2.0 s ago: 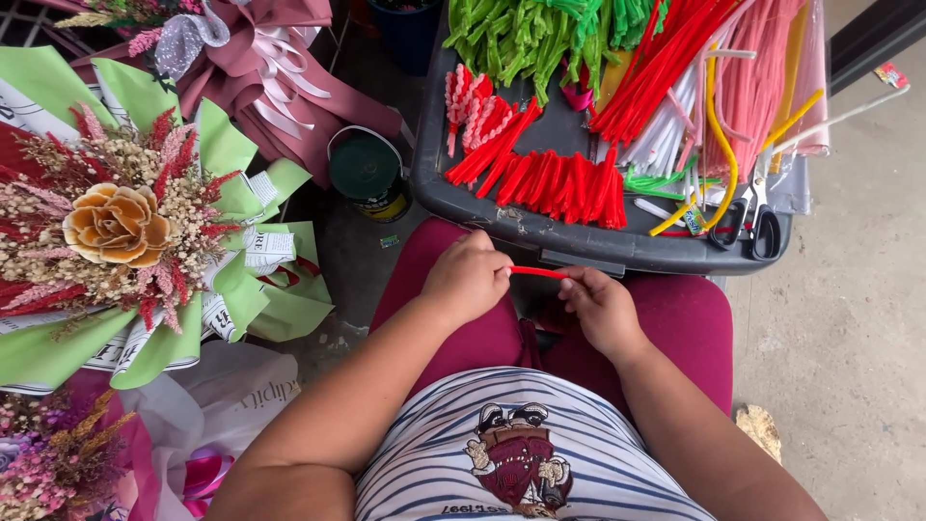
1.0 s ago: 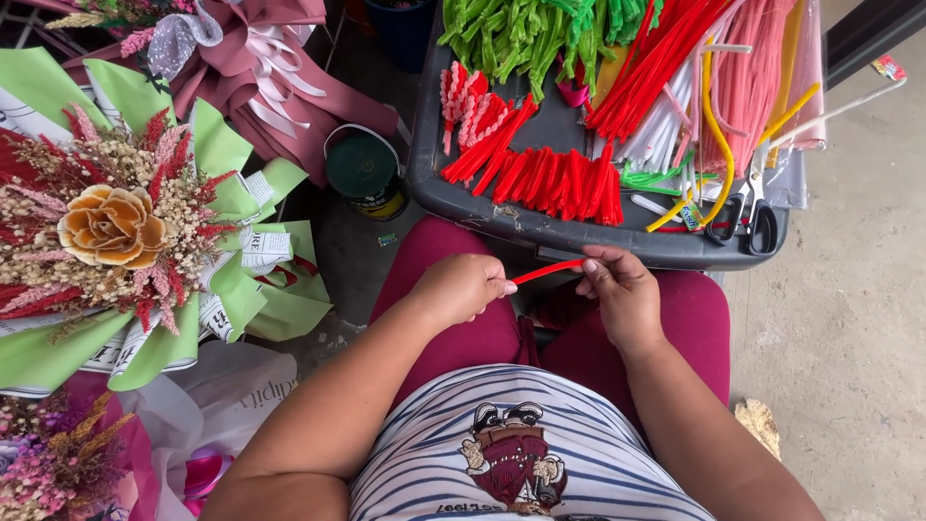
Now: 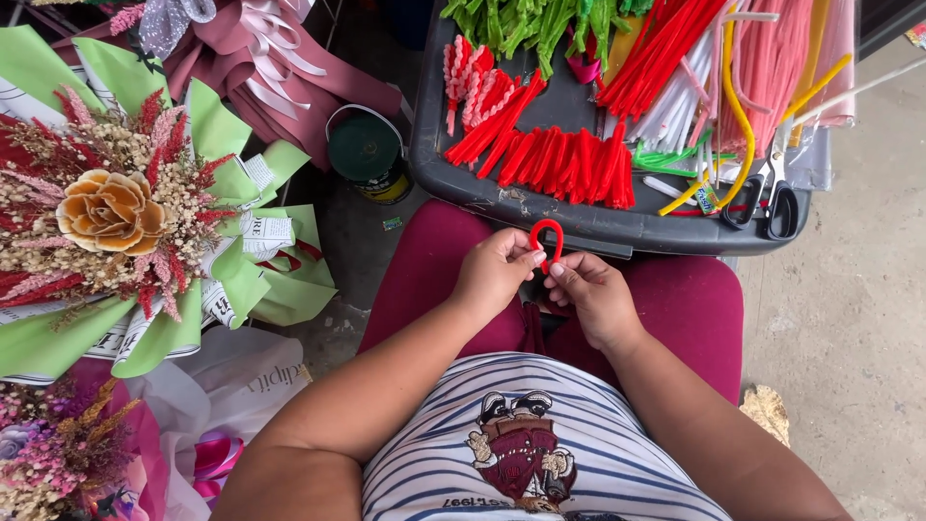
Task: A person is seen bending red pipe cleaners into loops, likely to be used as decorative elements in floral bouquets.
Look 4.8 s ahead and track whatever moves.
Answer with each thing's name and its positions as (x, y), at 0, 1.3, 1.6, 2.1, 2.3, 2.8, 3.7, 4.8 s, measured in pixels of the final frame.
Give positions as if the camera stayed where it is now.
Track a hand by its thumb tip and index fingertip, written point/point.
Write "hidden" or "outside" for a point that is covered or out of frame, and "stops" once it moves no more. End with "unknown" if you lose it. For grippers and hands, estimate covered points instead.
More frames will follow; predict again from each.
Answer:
red pipe cleaner: (547, 226) (542, 266) (543, 253) hidden hidden hidden hidden hidden
left hand: (538, 255)/(539, 250) (534, 247)/(530, 242) (498, 206)/(501, 199) (515, 171)/(503, 166) (502, 149)/(498, 146) (487, 171)/(488, 164) (492, 157)/(485, 155) (526, 272)/(526, 273)
right hand: (552, 265)/(552, 271) (560, 286)/(557, 302) (560, 276)/(552, 287) (542, 269)/(535, 279) (549, 264)/(536, 280) (548, 265)/(534, 282) (548, 264)/(537, 283) (624, 243)/(659, 204)

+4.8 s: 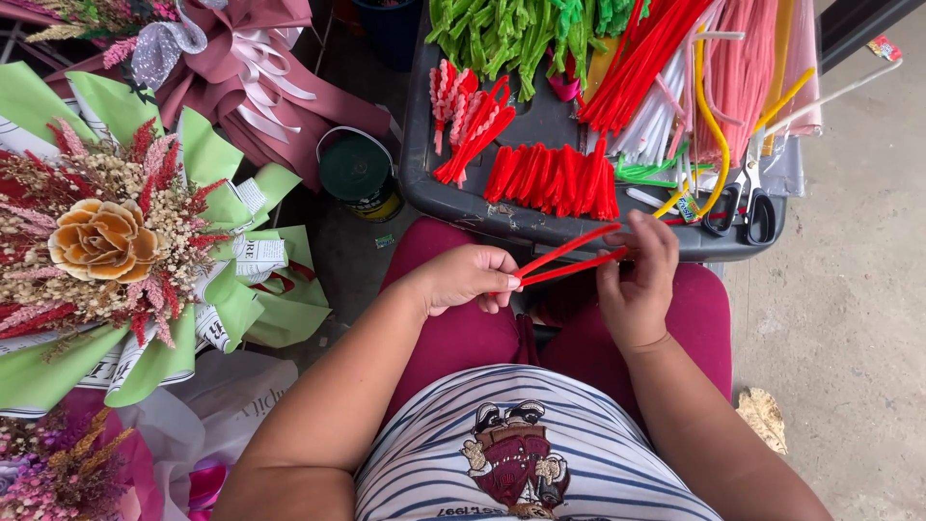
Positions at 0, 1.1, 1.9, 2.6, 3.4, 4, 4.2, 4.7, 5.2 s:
red pipe cleaner: (573, 268) (547, 259) (555, 223) (550, 230) (552, 234) (557, 237) (548, 251) (540, 259) (538, 265)
red pipe cleaner: (567, 249) (544, 255) (542, 215) (526, 226) (502, 210) (535, 234) (532, 239) (512, 226) (488, 207)
left hand: (517, 284)/(516, 285) (500, 267)/(494, 272) (537, 253)/(539, 259) (537, 248)/(541, 257) (516, 229)/(530, 241) (552, 265)/(561, 253) (563, 275)/(563, 273) (545, 259)/(549, 260) (532, 234)/(537, 234)
right hand: (609, 252)/(640, 215) (581, 254)/(574, 255) (557, 268)/(554, 275) (547, 276)/(546, 289) (558, 272)/(549, 289) (562, 269)/(554, 287) (556, 279)/(552, 299) stops

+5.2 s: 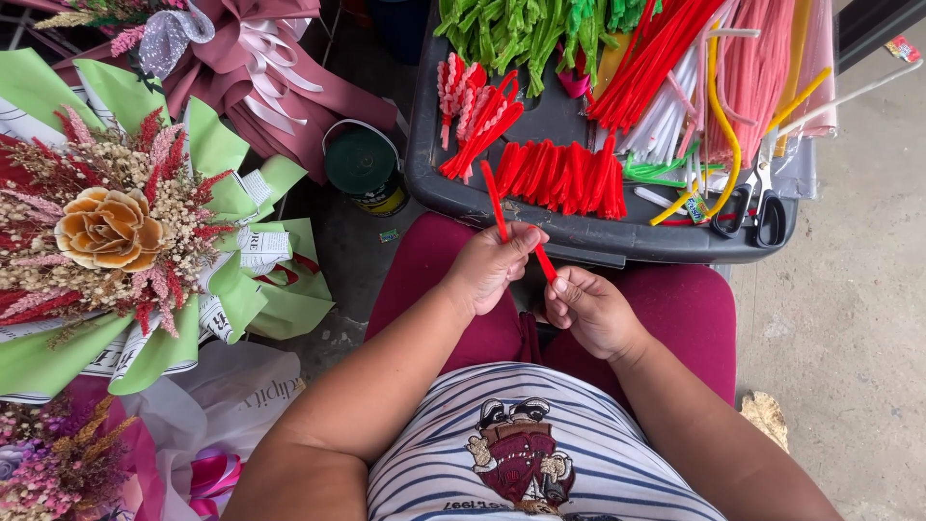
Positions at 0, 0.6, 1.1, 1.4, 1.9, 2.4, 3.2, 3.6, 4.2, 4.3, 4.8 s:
red pipe cleaner: (495, 203) (547, 107) (546, 196) (553, 261) (562, 264) (546, 238) (547, 261) (543, 266) (545, 260) (540, 261) (536, 137)
left hand: (539, 231)/(543, 231) (528, 145)/(518, 139) (520, 220)/(516, 222) (519, 279)/(514, 278) (523, 288)/(524, 289) (534, 258)/(537, 255) (565, 286)/(566, 280) (551, 267)/(554, 262) (534, 233)/(537, 219) (548, 253)/(547, 254) (551, 152)/(525, 151)
right hand: (555, 278)/(550, 294) (559, 266)/(548, 277) (599, 250)/(596, 235) (597, 256)/(596, 234) (599, 253)/(600, 235) (556, 271)/(558, 273) (551, 292)/(548, 304) (557, 294)/(552, 306) (554, 288)/(549, 296) (547, 287)/(543, 295) (549, 269)/(539, 282)

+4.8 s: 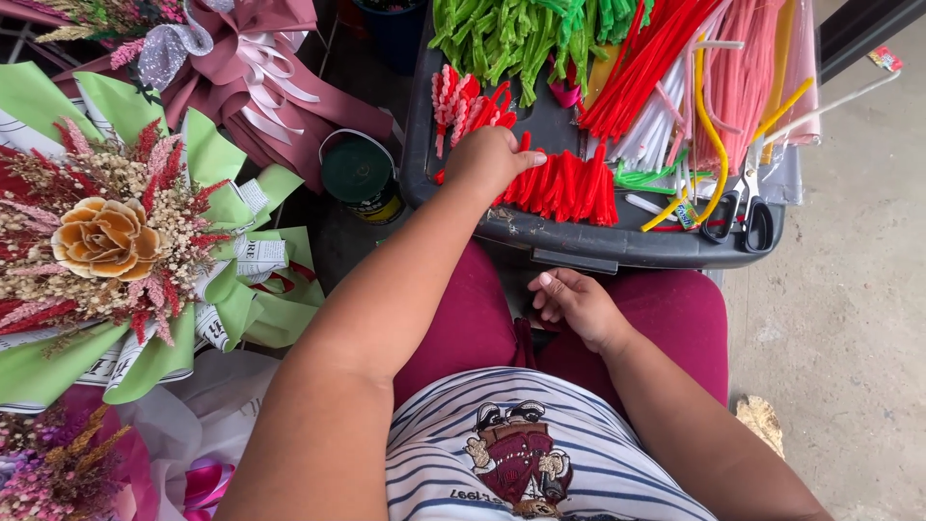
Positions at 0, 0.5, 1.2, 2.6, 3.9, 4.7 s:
red pipe cleaner: hidden hidden hidden (555, 239) (542, 263) (522, 167)
left hand: (540, 159)/(515, 159) (472, 166)/(457, 153) (501, 176)/(502, 171) (545, 258)/(546, 253) (528, 230)/(534, 230) (464, 126)/(457, 126)
right hand: (541, 274)/(531, 287) (535, 276)/(527, 288) (551, 271)/(543, 276) (551, 271)/(549, 281) (556, 279)/(550, 294) (567, 263)/(544, 275)

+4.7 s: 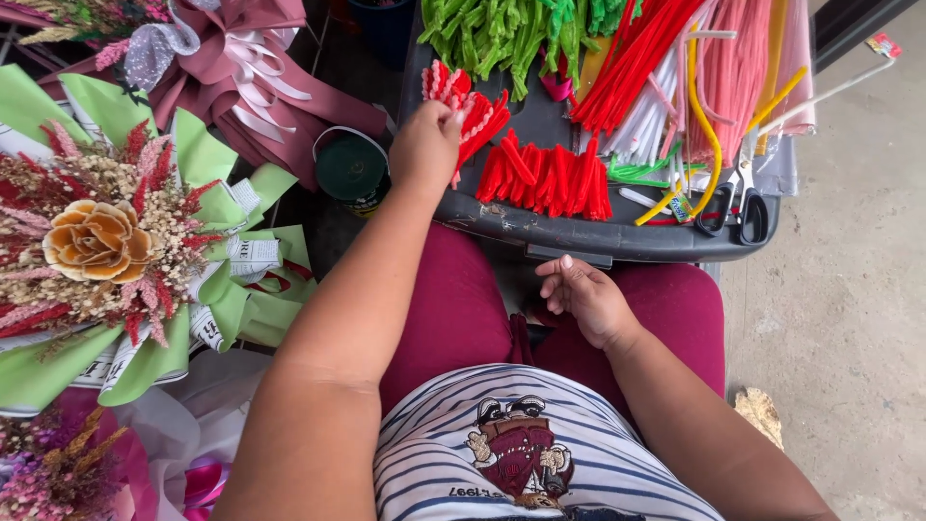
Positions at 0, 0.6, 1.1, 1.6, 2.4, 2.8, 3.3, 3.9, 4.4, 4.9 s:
red pipe cleaner: hidden hidden hidden hidden (554, 258) (548, 261) (534, 238) (532, 239) (523, 265) (528, 268)
bunch of short red pipe cleaners: (483, 130) (476, 125) (490, 114) (572, 263) (612, 266) (602, 271) (582, 281) (563, 287) (559, 301) (561, 301)
left hand: (459, 120)/(451, 120) (459, 154)/(452, 149) (485, 152)/(481, 152) (537, 275)/(547, 288) (517, 282)/(519, 276) (505, 280)/(506, 276) (514, 269)/(518, 272) (526, 262)/(528, 257) (548, 297)/(553, 279) (522, 257)/(528, 250)
right hand: (564, 257)/(541, 270) (556, 257)/(537, 271) (550, 259)/(533, 271) (567, 253)/(543, 255) (593, 240)/(589, 238) (590, 247)/(588, 249) (556, 267)/(558, 263) (533, 277)/(536, 280) (538, 291)/(539, 296) (542, 292)/(540, 296)

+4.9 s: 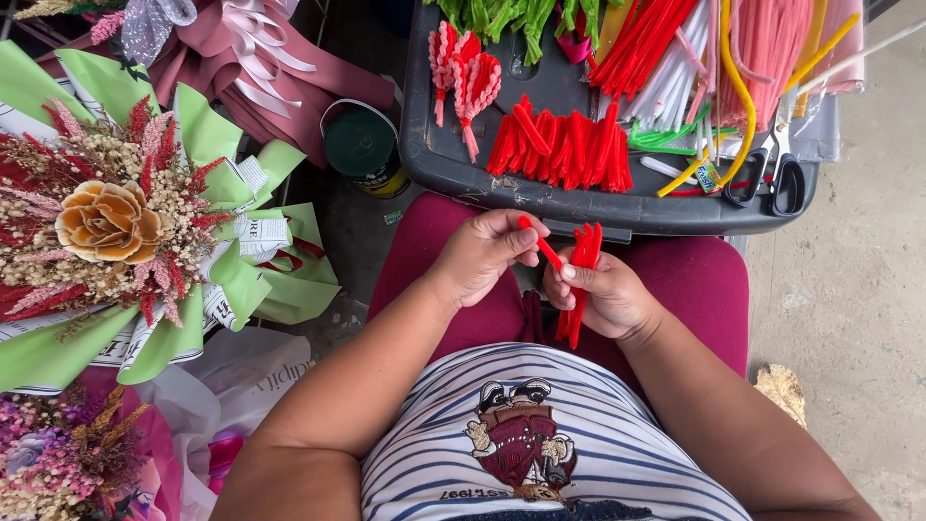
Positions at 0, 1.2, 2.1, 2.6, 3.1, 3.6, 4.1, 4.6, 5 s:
red pipe cleaner: hidden hidden (568, 256) (548, 238) (559, 207) (559, 206) (545, 237) (549, 235) (553, 227)
bunch of short red pipe cleaners: (579, 282) (599, 247) (621, 250) (617, 252) (584, 268) (583, 271) stops
left hand: (537, 233)/(543, 226) (564, 245)/(564, 243) (558, 273)/(559, 277) (527, 249)/(527, 250) (541, 217)/(545, 217) (542, 217)/(550, 221) (580, 271)/(583, 253) (550, 231)/(555, 226) (495, 175)/(502, 176)
right hand: (557, 269)/(556, 273) (608, 212)/(580, 205) (616, 213)/(613, 210) (611, 221)/(606, 229) (552, 257)/(559, 261) (551, 255)/(558, 260) (561, 259)/(565, 264) stops

